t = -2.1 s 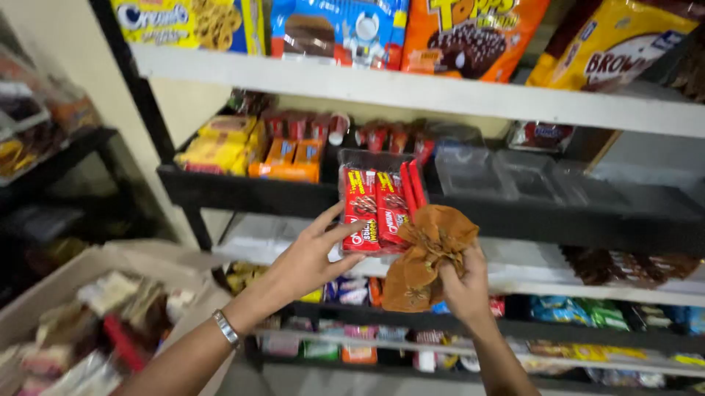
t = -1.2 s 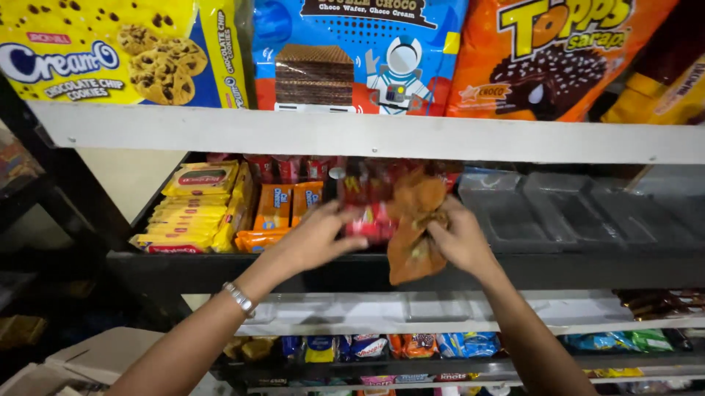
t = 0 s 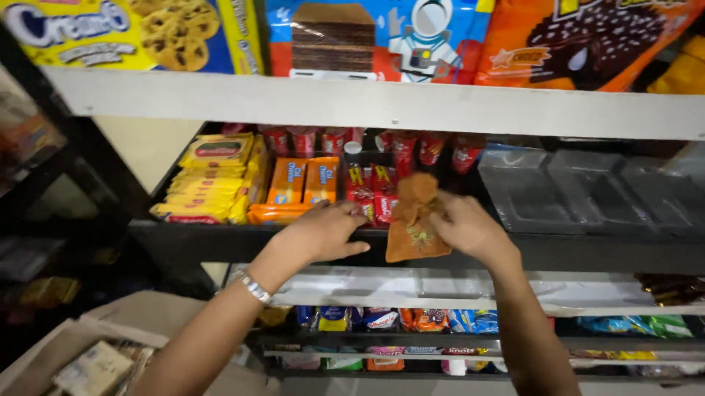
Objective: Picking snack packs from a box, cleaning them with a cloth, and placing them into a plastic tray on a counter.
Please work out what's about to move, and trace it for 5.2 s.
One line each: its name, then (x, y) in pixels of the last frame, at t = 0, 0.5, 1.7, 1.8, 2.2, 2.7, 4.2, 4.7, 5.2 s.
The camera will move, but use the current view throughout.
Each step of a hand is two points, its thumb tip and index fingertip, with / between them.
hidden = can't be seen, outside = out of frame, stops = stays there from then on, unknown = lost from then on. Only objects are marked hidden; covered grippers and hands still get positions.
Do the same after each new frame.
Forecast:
orange cloth: (416, 220) (314, 362) outside outside outside outside hidden hidden hidden
clear tray of red wafer packs: (371, 189) (365, 215) hidden hidden hidden hidden hidden hidden hidden
left hand: (365, 251)/(363, 221) outside/(294, 349) outside outside outside outside unknown
right hand: (430, 217)/(436, 206) (327, 391)/(324, 351) outside outside outside outside unknown

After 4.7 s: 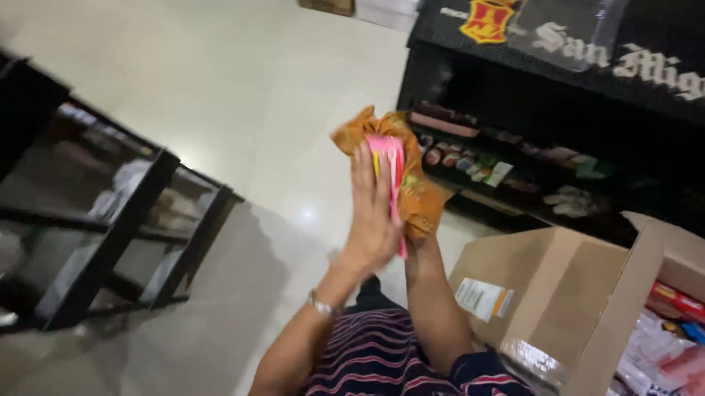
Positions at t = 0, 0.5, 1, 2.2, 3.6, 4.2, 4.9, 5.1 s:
orange cloth: (410, 181) (404, 146) (544, 116) (566, 40) outside outside outside outside
pink wafer pack: (389, 181) (403, 27) outside outside hidden hidden hidden hidden
left hand: (403, 208)/(379, 158) (391, 52)/(396, 8) outside (513, 7)/outside outside outside outside outside
right hand: (406, 185)/(392, 148) (393, 151)/(410, 126) (551, 119)/(576, 110) (519, 32)/(524, 3) outside outside outside outside

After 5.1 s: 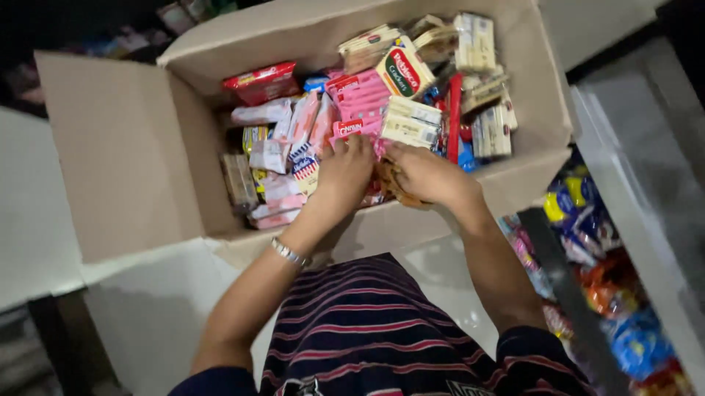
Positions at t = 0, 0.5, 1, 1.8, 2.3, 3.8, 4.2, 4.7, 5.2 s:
orange cloth: (397, 183) (463, 150) (398, 272) (202, 341) outside outside outside outside outside
pink wafer pack: (357, 132) (362, 152) (371, 185) outside outside outside outside outside outside
left hand: (361, 164)/(360, 136) (368, 161)/(360, 136) (377, 244)/(357, 185) outside/(92, 382) outside outside outside outside outside
right hand: (401, 174)/(389, 147) (468, 148)/(459, 118) (380, 284)/(380, 207) (203, 337)/(181, 319) outside outside outside outside outside

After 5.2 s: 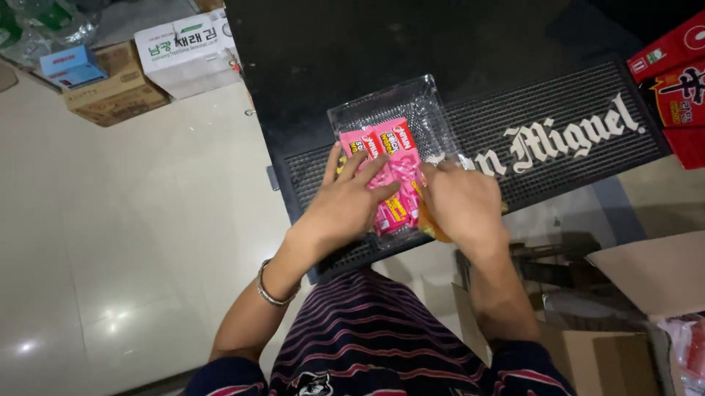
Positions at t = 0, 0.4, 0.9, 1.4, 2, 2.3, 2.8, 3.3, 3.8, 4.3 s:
orange cloth: (435, 220) (462, 231) (459, 349) outside outside outside outside outside outside outside
left hand: (376, 205)/(399, 181) (370, 203)/(401, 193) (451, 362)/(477, 303) outside outside outside outside outside outside outside
right hand: (424, 185)/(427, 174) (456, 199)/(471, 166) (477, 343)/(496, 325) outside outside outside outside outside outside outside

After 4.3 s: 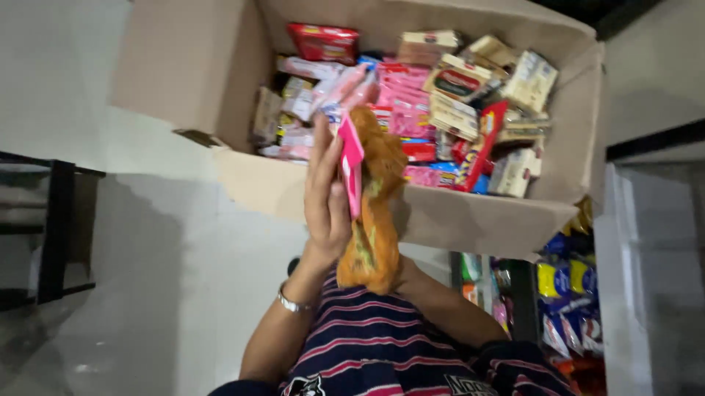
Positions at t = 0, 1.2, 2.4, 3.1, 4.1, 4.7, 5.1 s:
orange cloth: (374, 204) (61, 260) outside outside outside outside outside
pink wafer pack: (351, 165) outside outside outside outside outside outside
left hand: (339, 187)/(335, 140) outside outside outside outside outside outside
right hand: (352, 237)/(357, 158) (78, 262)/(39, 264) outside outside outside outside outside

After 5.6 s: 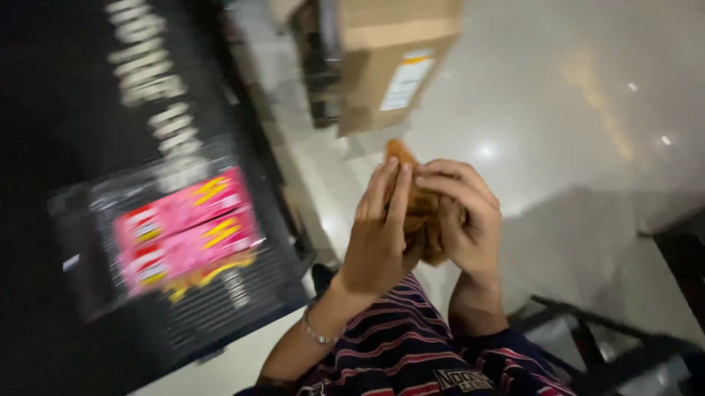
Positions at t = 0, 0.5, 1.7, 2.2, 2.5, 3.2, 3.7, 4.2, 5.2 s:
orange cloth: (416, 204) (605, 114) outside outside outside outside outside outside outside
left hand: (427, 232)/(408, 166) (584, 106)/(612, 79) outside outside outside outside outside outside outside
right hand: (445, 196)/(426, 179) (666, 151)/(646, 143) outside outside outside outside outside outside outside

